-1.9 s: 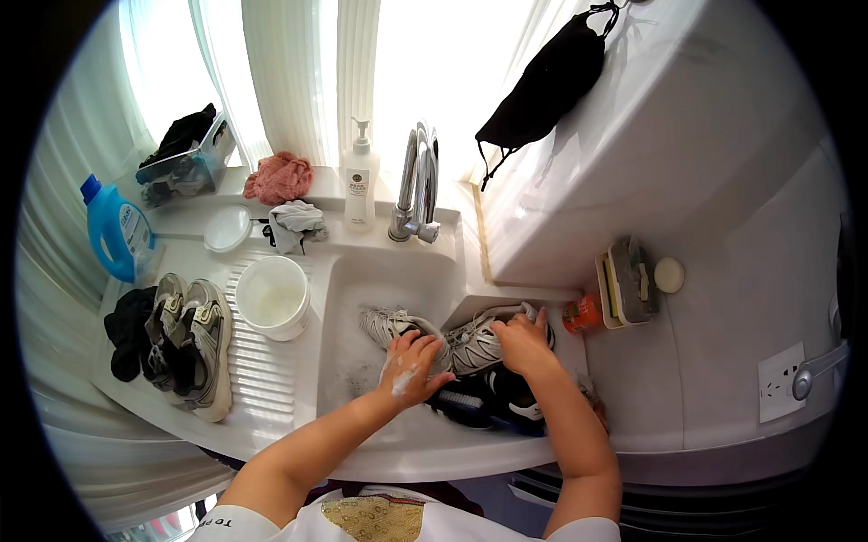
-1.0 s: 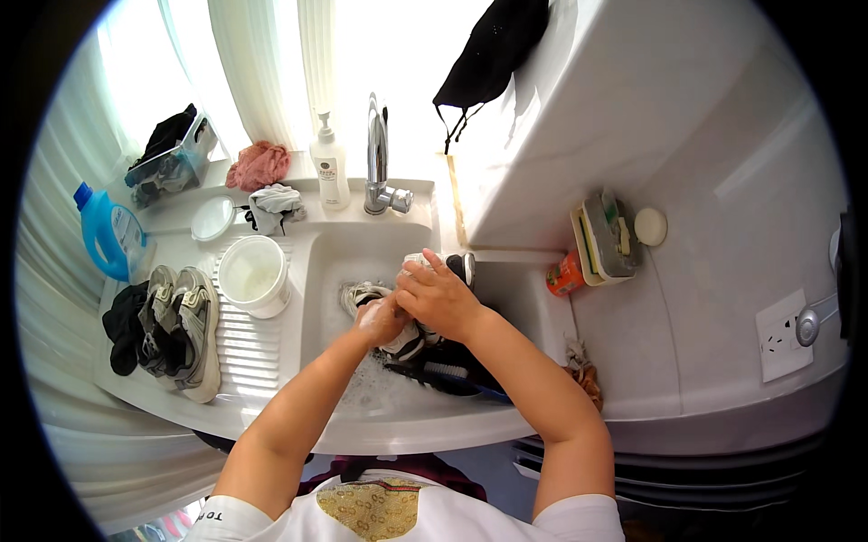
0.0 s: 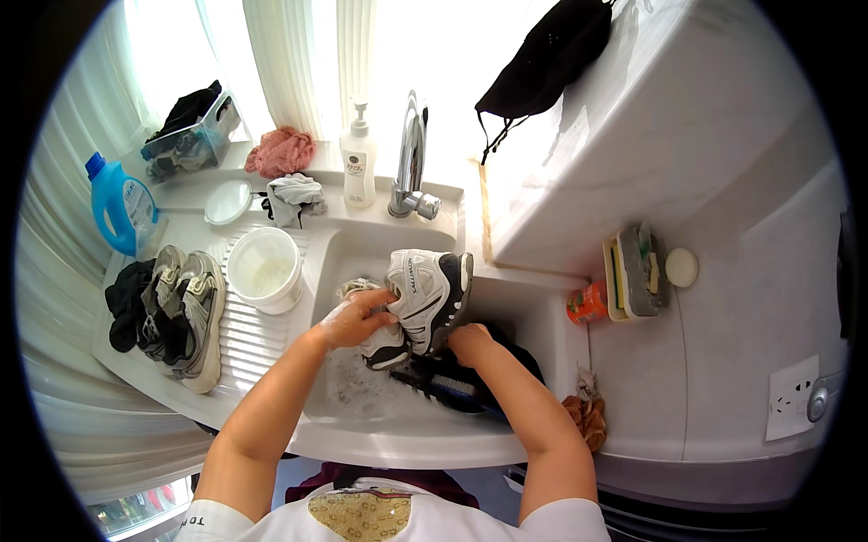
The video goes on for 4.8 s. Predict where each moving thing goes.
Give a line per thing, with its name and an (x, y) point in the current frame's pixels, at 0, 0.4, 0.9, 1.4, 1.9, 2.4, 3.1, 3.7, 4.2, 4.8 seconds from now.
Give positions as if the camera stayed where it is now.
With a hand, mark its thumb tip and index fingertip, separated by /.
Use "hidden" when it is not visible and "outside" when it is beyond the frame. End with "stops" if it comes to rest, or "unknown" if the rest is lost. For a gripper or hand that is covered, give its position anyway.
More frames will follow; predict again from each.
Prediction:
white and grey sneaker: (376, 329) (408, 333) (389, 353) stops
white and grey sneaker: (429, 295) (483, 305) (493, 327) stops
black cloth face mask: (491, 336) (525, 346) (445, 311) (371, 368) (356, 363) (363, 354) (366, 342) (398, 343) (399, 345) (389, 343)
left hand: (391, 318)/(393, 302) (447, 326)/(449, 308) (385, 285)/(387, 287) (332, 328)/(339, 340) (336, 335)/(364, 342) (351, 336)/(365, 346) (319, 309)/(334, 312) (352, 336)/(356, 326) (355, 344)/(358, 334) (355, 343)/(360, 335)
right hand: (462, 354)/(458, 346) (549, 356)/(545, 335) (464, 320)/(469, 303) (368, 388)/(364, 362) (359, 370)/(349, 346) (350, 350)/(366, 351) (415, 338)/(418, 328) (465, 348)/(461, 340) (440, 315)/(453, 318) (419, 305)/(433, 306)

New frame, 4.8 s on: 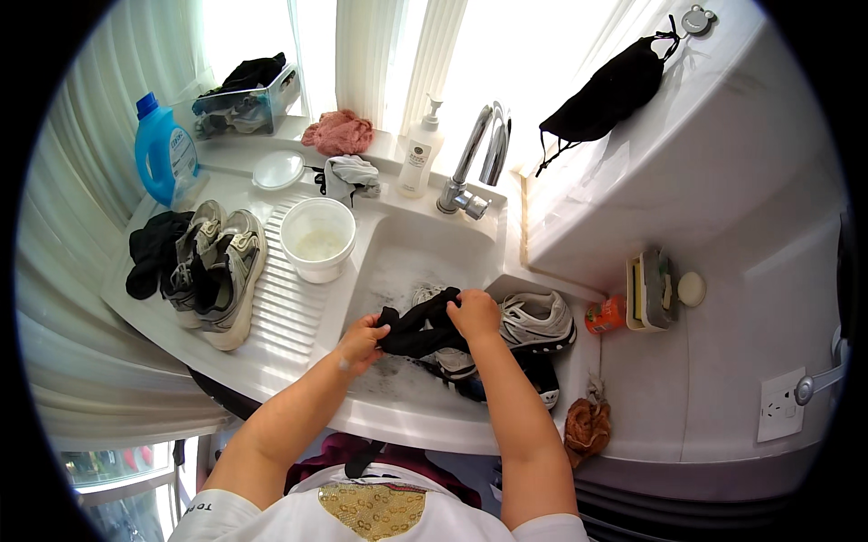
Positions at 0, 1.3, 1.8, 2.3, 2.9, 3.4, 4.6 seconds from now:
black cloth face mask: (419, 329) (411, 345) (391, 332) (399, 334) (419, 291) (365, 327) (395, 321)
left hand: (386, 325)/(391, 318) (406, 311)/(435, 329) (388, 309)/(415, 311) (394, 356)/(407, 346) (369, 308)/(370, 315) (341, 290)/(383, 296) (326, 245)/(328, 235)
right hand: (454, 298)/(466, 301) (430, 364)/(435, 363) (410, 351)/(415, 332) (421, 317)/(410, 320) (423, 296)/(430, 273) (424, 348)/(408, 328) (390, 322)/(392, 312)

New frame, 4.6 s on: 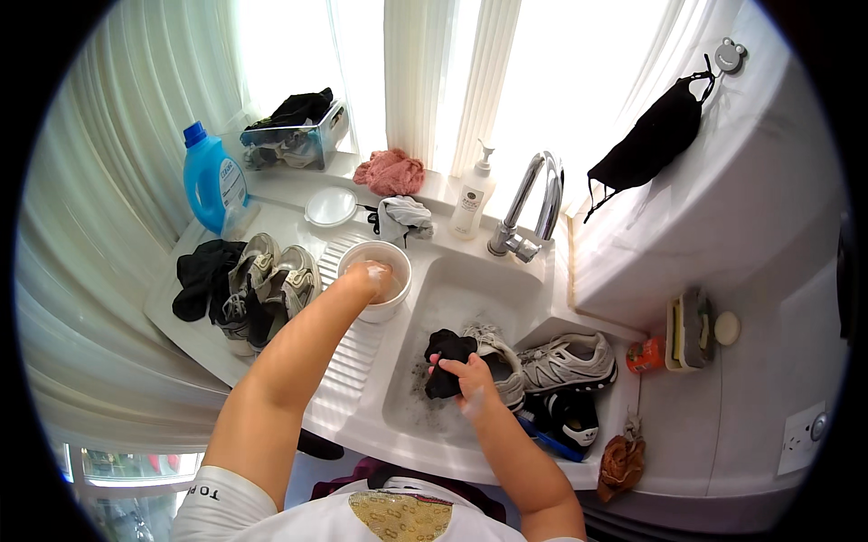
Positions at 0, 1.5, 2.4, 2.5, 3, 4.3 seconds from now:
black cloth face mask: (446, 360) (464, 327) (453, 370) (454, 368) (432, 362) (431, 378)
left hand: (380, 283)/(381, 273) (439, 378)/(460, 359) (431, 347)/(443, 346) (427, 344)/(439, 345) (428, 345)/(439, 360) (429, 357)/(439, 367)
right hand: (441, 362)/(444, 352) (504, 313)/(459, 310) (471, 374)/(470, 360) (479, 367)/(484, 356) (429, 370)/(433, 381) (420, 388)/(439, 396)

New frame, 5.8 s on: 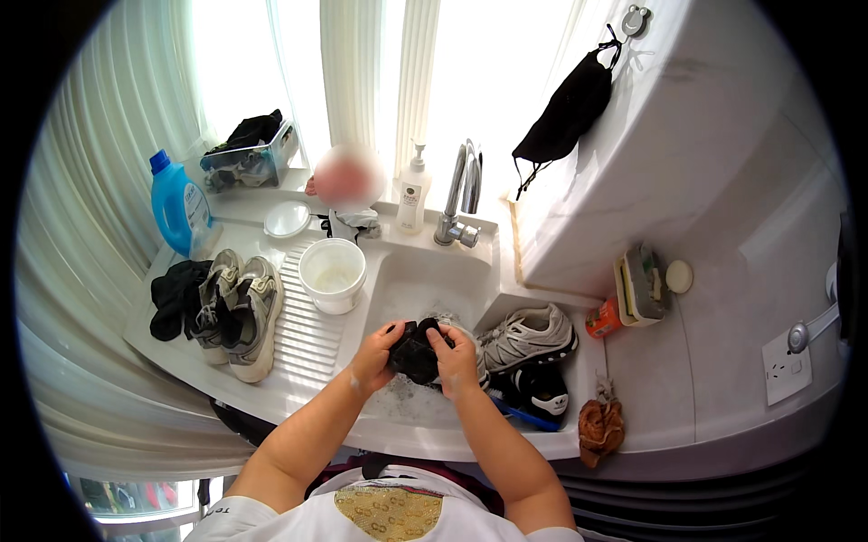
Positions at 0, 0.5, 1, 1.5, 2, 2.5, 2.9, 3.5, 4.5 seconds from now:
black cloth face mask: (416, 351) (404, 351) (389, 362) (401, 378) (390, 361) (397, 363) (390, 374) (401, 367) (422, 362)
left hand: (398, 320)/(416, 324) (372, 319)/(389, 323) (361, 329)/(385, 338) (392, 348)/(407, 355) (391, 347)/(407, 355) (395, 344)/(392, 349) (388, 340)/(410, 354) (400, 343)/(416, 351) (397, 332)/(418, 348)
right hand: (428, 331)/(426, 326) (448, 340)/(418, 339) (400, 377)/(401, 365) (398, 357)/(413, 370) (394, 361)/(403, 371) (409, 344)/(410, 340) (385, 371)/(392, 354) (403, 353)/(410, 358) (427, 343)/(443, 330)

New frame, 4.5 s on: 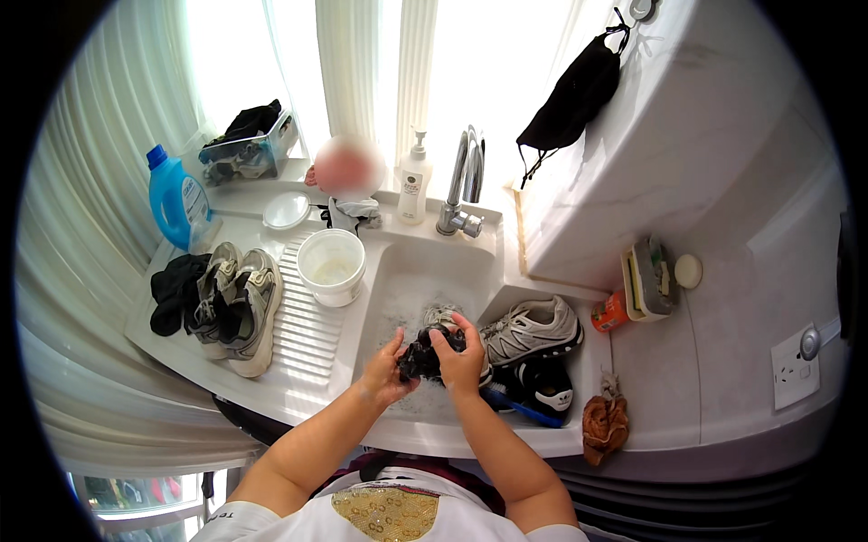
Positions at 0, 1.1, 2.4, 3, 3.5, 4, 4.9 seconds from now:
black cloth face mask: (426, 355) (421, 357) (411, 351) (410, 358) (425, 355) (405, 366) (420, 354)
left hand: (400, 325)/(422, 341) (412, 335)/(425, 349) (401, 336)/(416, 347) (410, 334)/(424, 341) (417, 330)/(430, 340) (410, 333)/(424, 340) (419, 313)/(426, 320)
right hand: (431, 337)/(447, 323) (412, 347)/(419, 352) (397, 357)/(407, 357) (394, 364)/(396, 350) (417, 343)/(427, 345) (423, 339)/(430, 341) (429, 355)/(434, 343)

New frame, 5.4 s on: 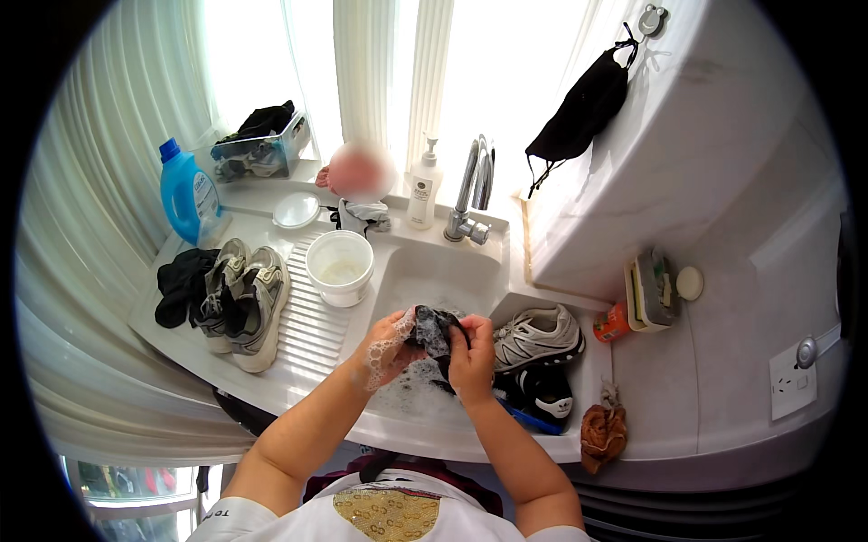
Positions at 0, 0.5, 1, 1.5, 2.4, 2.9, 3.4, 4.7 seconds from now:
black cloth face mask: (434, 339) (436, 351) (429, 341) (427, 341) (437, 342) (436, 342) (434, 337) (402, 389)
left hand: (413, 306)/(429, 317) (430, 348)/(431, 323) (422, 335)/(419, 312) (425, 343)/(427, 321) (427, 335)/(429, 311) (411, 306)/(421, 307) (409, 305)/(412, 303) (407, 310)/(413, 330)
right hand: (453, 330)/(461, 323) (461, 346)/(458, 337) (449, 355)/(448, 350) (443, 350)/(451, 346) (465, 320)/(464, 323) (459, 328)/(459, 326) (464, 320)/(468, 316) (414, 325)/(417, 346)

